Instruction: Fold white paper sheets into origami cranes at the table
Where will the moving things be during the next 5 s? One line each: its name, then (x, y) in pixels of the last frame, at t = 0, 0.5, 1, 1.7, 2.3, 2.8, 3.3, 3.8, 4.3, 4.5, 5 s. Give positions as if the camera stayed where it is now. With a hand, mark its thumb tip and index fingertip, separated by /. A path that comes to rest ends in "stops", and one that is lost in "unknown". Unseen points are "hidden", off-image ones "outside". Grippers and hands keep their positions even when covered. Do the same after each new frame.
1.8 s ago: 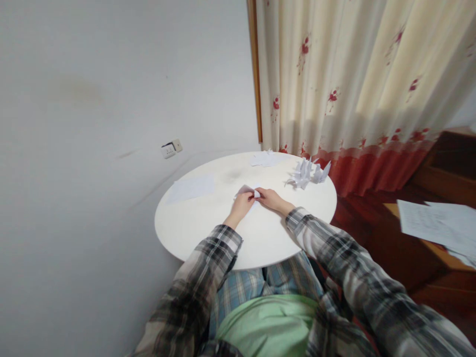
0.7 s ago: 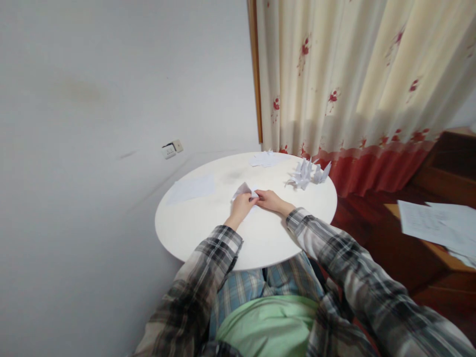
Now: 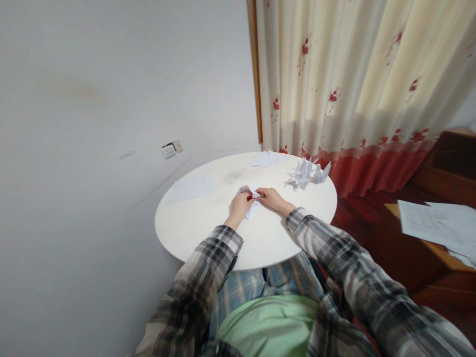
left hand: (254, 199)/(253, 198) (254, 199)/(254, 199) (253, 195)/(253, 192) (254, 197)/(242, 179) (256, 196)/(251, 183) (254, 194)/(249, 183) (255, 192)/(250, 190) (258, 195)/(256, 197) (255, 192)/(255, 194) stops

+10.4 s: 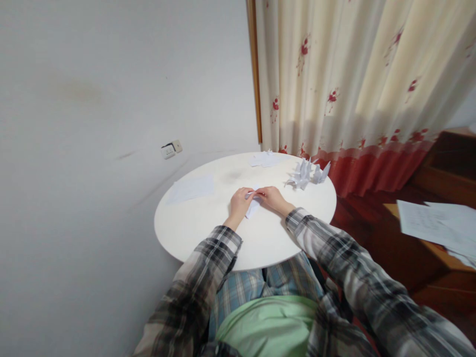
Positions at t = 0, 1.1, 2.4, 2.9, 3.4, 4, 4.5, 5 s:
left hand: (255, 193)/(254, 193) (249, 189)/(253, 192) (254, 192)/(253, 188) (253, 196)/(252, 188) (250, 199)/(250, 198) (249, 198)/(245, 196) (248, 197)/(244, 198) (252, 198)/(245, 201)
right hand: (256, 195)/(254, 195) (258, 195)/(256, 197) (257, 192)/(257, 196) (257, 197)/(258, 197) (259, 196)/(260, 196) (261, 196)/(261, 195) (259, 195)/(260, 196) (265, 192)/(264, 191)

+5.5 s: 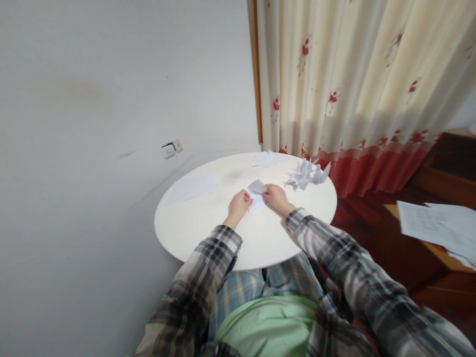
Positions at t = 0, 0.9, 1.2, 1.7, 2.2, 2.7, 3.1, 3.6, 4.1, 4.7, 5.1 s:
partly folded white origami paper: (257, 193) (259, 193) (259, 190) (259, 189) stops
left hand: (251, 201)/(250, 199) (257, 199)/(257, 200) (260, 204)/(257, 199) (258, 204)/(259, 202) (256, 202)/(257, 201) (257, 202)/(259, 199) (255, 199)/(257, 193) (255, 202)/(258, 196) (260, 202)/(261, 198) (256, 202)/(257, 199) (246, 198)/(247, 200)
right hand: (266, 194)/(265, 193) (267, 194)/(265, 192) (266, 195)/(265, 193) (268, 194)/(266, 189) (270, 191)/(266, 191) (259, 196)/(259, 196) (257, 199)/(259, 197) (257, 200)/(259, 198) (258, 197)/(262, 195) stops

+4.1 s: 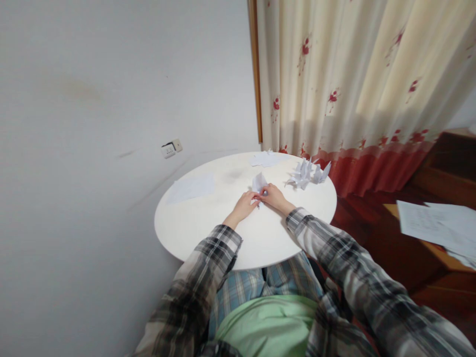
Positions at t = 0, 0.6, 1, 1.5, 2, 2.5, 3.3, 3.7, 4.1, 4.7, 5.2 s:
left hand: (260, 201)/(261, 197) (256, 202)/(257, 199) (246, 198)/(247, 200) (245, 200)/(251, 200) (250, 203)/(254, 204) (262, 202)/(263, 204) (267, 208)/(268, 208) (267, 206)/(269, 205) (263, 205)/(265, 205) (266, 208)/(266, 207) (268, 213)/(267, 207)

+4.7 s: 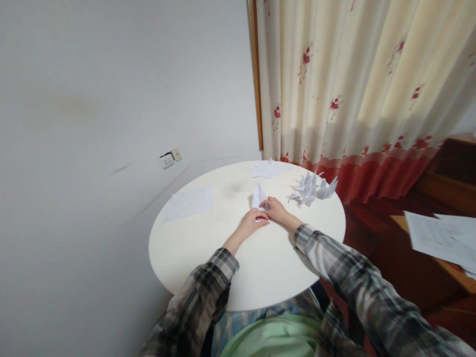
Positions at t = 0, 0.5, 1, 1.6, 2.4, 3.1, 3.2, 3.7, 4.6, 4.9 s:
left hand: (269, 222)/(269, 221) (270, 228)/(270, 221) (268, 224)/(269, 221) (269, 223)/(271, 224) (263, 217)/(265, 214) (261, 217)/(264, 215) (261, 216)/(264, 216) (257, 215)/(254, 202) (258, 214)/(259, 210) (256, 217)/(259, 214)

